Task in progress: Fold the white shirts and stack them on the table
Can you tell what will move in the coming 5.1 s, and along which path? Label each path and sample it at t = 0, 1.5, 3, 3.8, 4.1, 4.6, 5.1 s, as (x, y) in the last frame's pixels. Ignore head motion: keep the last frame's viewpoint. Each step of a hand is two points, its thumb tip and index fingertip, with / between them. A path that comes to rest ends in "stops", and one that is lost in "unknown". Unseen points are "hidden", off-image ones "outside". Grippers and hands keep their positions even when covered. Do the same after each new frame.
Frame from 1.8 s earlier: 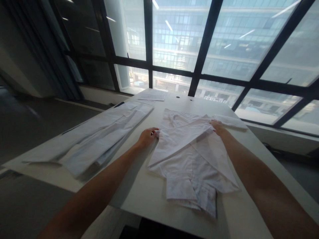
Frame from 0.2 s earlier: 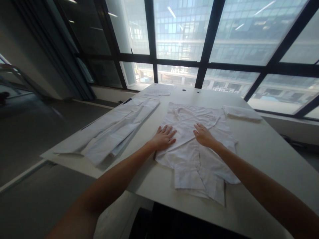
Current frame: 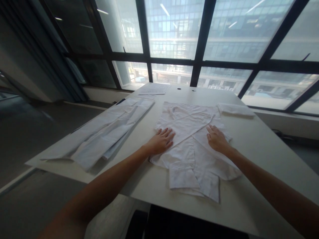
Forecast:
white collared shirt: (191, 143) (198, 134) (200, 130) (200, 129) (200, 129) (202, 131) (206, 133)
left hand: (173, 143)/(175, 134) (180, 156)/(192, 149) (186, 150)/(179, 157) (190, 155)/(195, 144) (190, 166)/(197, 150) (187, 148)/(192, 139) (176, 135)/(176, 134)
right hand: (208, 134)/(207, 128) (217, 153)/(207, 149) (216, 156)/(218, 162) (207, 157)/(202, 145) (203, 169)/(198, 150) (208, 161)/(206, 156) (227, 149)/(225, 151)

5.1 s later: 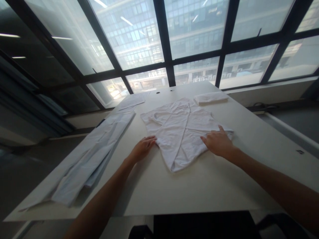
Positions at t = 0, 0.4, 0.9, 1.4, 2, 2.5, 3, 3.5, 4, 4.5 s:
white collared shirt: (183, 130) (183, 131) (182, 132) (181, 131) (179, 131) (178, 132) (178, 131) (179, 133) (175, 126) (174, 127)
left hand: (156, 141)/(158, 139) (164, 150)/(165, 151) (149, 139)/(150, 135) (149, 141)/(146, 144) (158, 150)/(157, 140) (152, 161)/(157, 146) (132, 164)/(138, 156) (132, 163)/(134, 163) (136, 130)/(135, 133) (143, 132)/(140, 136)
right hand: (203, 139)/(204, 141) (214, 132)/(211, 132) (207, 139)/(209, 132) (212, 129)/(208, 123) (209, 131)/(206, 125) (207, 144)/(199, 135) (216, 146)/(205, 144) (211, 146)/(210, 149) (204, 125)/(204, 128) (201, 125)/(202, 126)

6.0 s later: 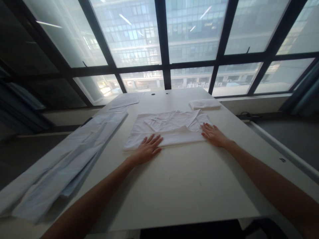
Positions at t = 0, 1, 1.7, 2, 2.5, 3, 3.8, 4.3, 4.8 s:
white collared shirt: (172, 129) (170, 130) (168, 131) (169, 130) (171, 129) (176, 136) (171, 142) (169, 143) (168, 141)
left hand: (161, 149)/(163, 138) (133, 138)/(132, 132) (131, 136)/(129, 134) (152, 142)/(155, 134) (153, 145)/(155, 137) (170, 153)/(173, 142) (146, 124)/(144, 120) (142, 121)/(140, 121) (132, 125)/(133, 125)
right hand: (202, 133)/(200, 127) (193, 139)/(190, 131) (193, 139)/(190, 130) (189, 142)/(184, 134) (203, 134)/(202, 127) (185, 149)/(179, 139) (194, 117)/(192, 113) unknown

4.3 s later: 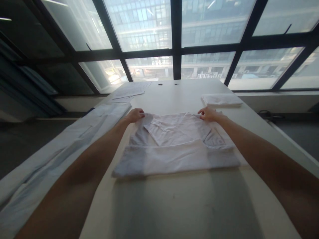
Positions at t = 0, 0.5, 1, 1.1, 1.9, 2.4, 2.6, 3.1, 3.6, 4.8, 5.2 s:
white collared shirt: (174, 143) (173, 144) (175, 148) (175, 147) (177, 147) (175, 145) (181, 146) (182, 149) (180, 147) (179, 147) (175, 148)
left hand: (145, 116)/(143, 115) (133, 122)/(134, 121) (132, 146)/(138, 147) (131, 147)/(136, 146) (165, 135)/(166, 127) (147, 133)/(146, 126) (179, 141)/(180, 131) (194, 136)/(198, 135) (202, 153)/(205, 141) (202, 151)/(205, 138) (201, 150)/(204, 138)

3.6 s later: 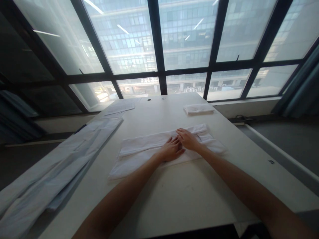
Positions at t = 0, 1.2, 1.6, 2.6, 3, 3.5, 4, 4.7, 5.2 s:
white collared shirt: (167, 149) (166, 149) (164, 151) (162, 154) (153, 156) stops
left hand: (184, 150)/(186, 141) (184, 149)/(186, 139) (184, 148)/(185, 139) (185, 137)/(186, 135) (174, 130)/(176, 130) (174, 138)/(175, 130) (179, 144)/(181, 134) (181, 145)/(182, 138) (176, 140)/(177, 134)
right hand: (180, 135)/(177, 132) (188, 141)/(184, 133) (200, 140)/(199, 134) (201, 134)/(199, 129) (171, 148)/(168, 144) (183, 165)/(173, 154) (180, 141)/(177, 135) (184, 145)/(181, 137) (181, 160)/(180, 150)

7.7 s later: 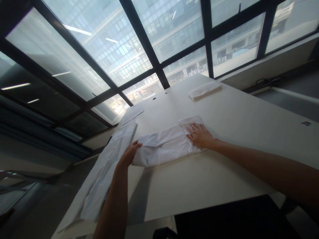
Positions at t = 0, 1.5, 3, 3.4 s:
white collared shirt: (168, 143) (181, 139) (185, 139) (186, 139)
left hand: (144, 144)/(146, 142) (164, 131)/(165, 125) (177, 134)/(176, 127) (176, 134)/(176, 127)
right hand: (188, 134)/(187, 128) (187, 135)/(187, 128) (179, 163)/(174, 160) (168, 171)/(164, 165)

